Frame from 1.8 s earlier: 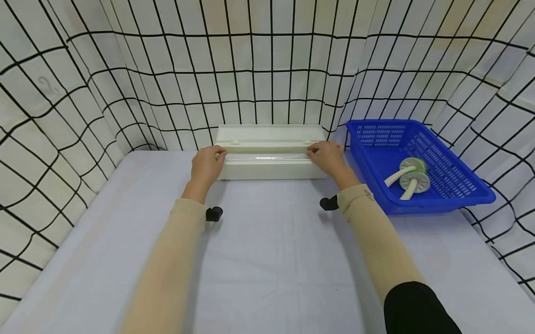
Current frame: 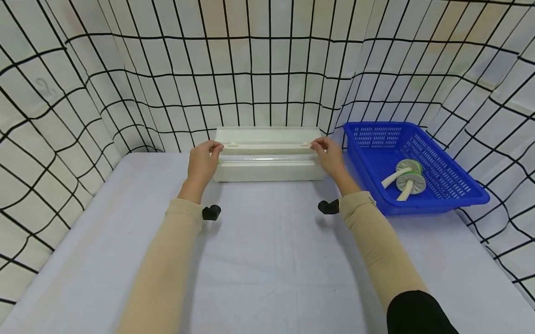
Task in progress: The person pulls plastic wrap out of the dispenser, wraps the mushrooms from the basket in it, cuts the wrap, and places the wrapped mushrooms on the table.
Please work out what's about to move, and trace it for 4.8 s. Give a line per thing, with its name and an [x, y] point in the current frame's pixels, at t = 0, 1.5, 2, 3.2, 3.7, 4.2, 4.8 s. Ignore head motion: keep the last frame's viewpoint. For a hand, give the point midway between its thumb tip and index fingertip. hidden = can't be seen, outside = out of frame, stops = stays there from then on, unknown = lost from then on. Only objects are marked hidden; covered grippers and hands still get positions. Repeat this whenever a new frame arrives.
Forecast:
left hand: [213, 147] [209, 138] [207, 136] [204, 131] stops
right hand: [303, 144] [309, 138] [310, 135] [317, 130] [319, 128] [321, 128] [325, 129]

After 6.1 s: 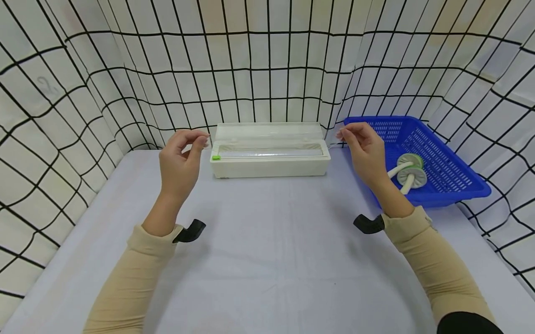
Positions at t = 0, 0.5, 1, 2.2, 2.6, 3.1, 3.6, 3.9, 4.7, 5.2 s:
clear plastic wrap sheet: [271, 148] [271, 149] [272, 151] [272, 168] [273, 179] [274, 190] [274, 196] stops
left hand: [197, 137] [194, 139] [192, 142] [192, 170] [197, 187] [206, 205] [208, 217] [209, 218] [215, 223] [216, 222]
right hand: [333, 131] [336, 134] [339, 140] [339, 168] [333, 186] [326, 210] [324, 227] [318, 231] [320, 237] [327, 212]

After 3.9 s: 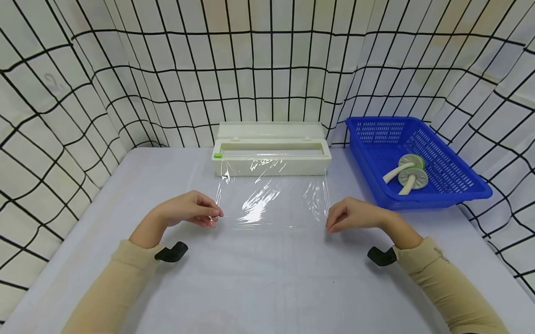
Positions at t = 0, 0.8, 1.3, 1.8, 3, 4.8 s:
right hand: [318, 230] [320, 236] [327, 211] [352, 179] [405, 178] unknown

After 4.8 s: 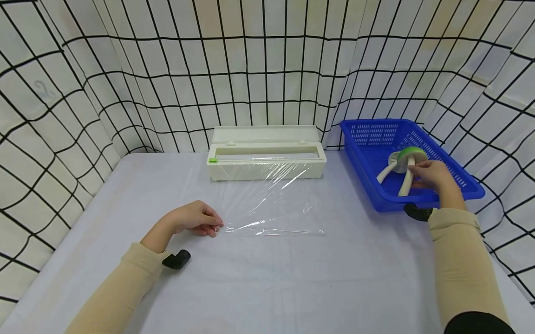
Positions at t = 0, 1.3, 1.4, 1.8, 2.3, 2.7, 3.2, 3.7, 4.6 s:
green-capped mushroom with white stem: hidden [409, 148] [407, 147] [388, 149] [356, 156] [330, 164] [301, 177] [273, 192] [257, 206]

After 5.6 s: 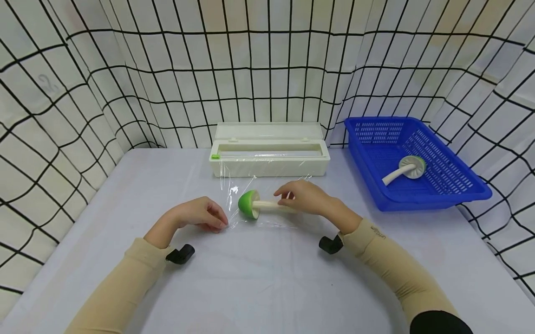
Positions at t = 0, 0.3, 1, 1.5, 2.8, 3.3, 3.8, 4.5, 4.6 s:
clear plastic wrap sheet: [269, 192] [271, 193] [270, 193] [270, 191] [275, 186] [277, 185] stops
green-capped mushroom with white stem: [260, 205] [260, 205] [260, 205] [262, 198] [264, 191] [264, 191] stops
left hand: [216, 226] [216, 226] [213, 230] [215, 217] [225, 186] [232, 185] [239, 184] stops
right hand: [267, 201] [288, 217] [307, 232] [306, 215] [301, 191] [298, 191] [293, 187] [279, 196] [280, 195]

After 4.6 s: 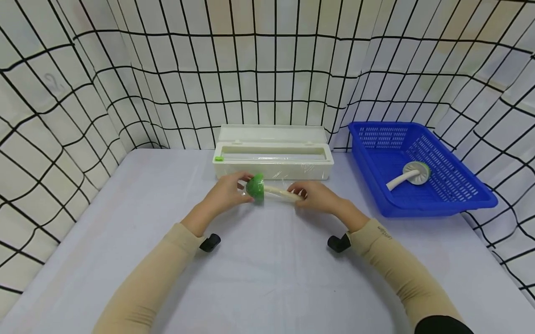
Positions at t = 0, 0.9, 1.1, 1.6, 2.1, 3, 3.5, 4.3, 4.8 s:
clear plastic wrap sheet: [278, 185] [278, 171] [277, 171] [278, 170] [277, 164] [276, 155] [277, 154] stops
green-capped mushroom with white stem: [267, 189] [268, 177] [268, 173] [268, 174] [267, 168] [268, 159] [268, 156] stops
left hand: [245, 188] [243, 176] [244, 173] [244, 177] [241, 171] [240, 161] [239, 159] stops
right hand: [283, 198] [286, 178] [286, 175] [286, 174] [289, 167] [292, 158] [292, 156] [294, 152] [296, 152]

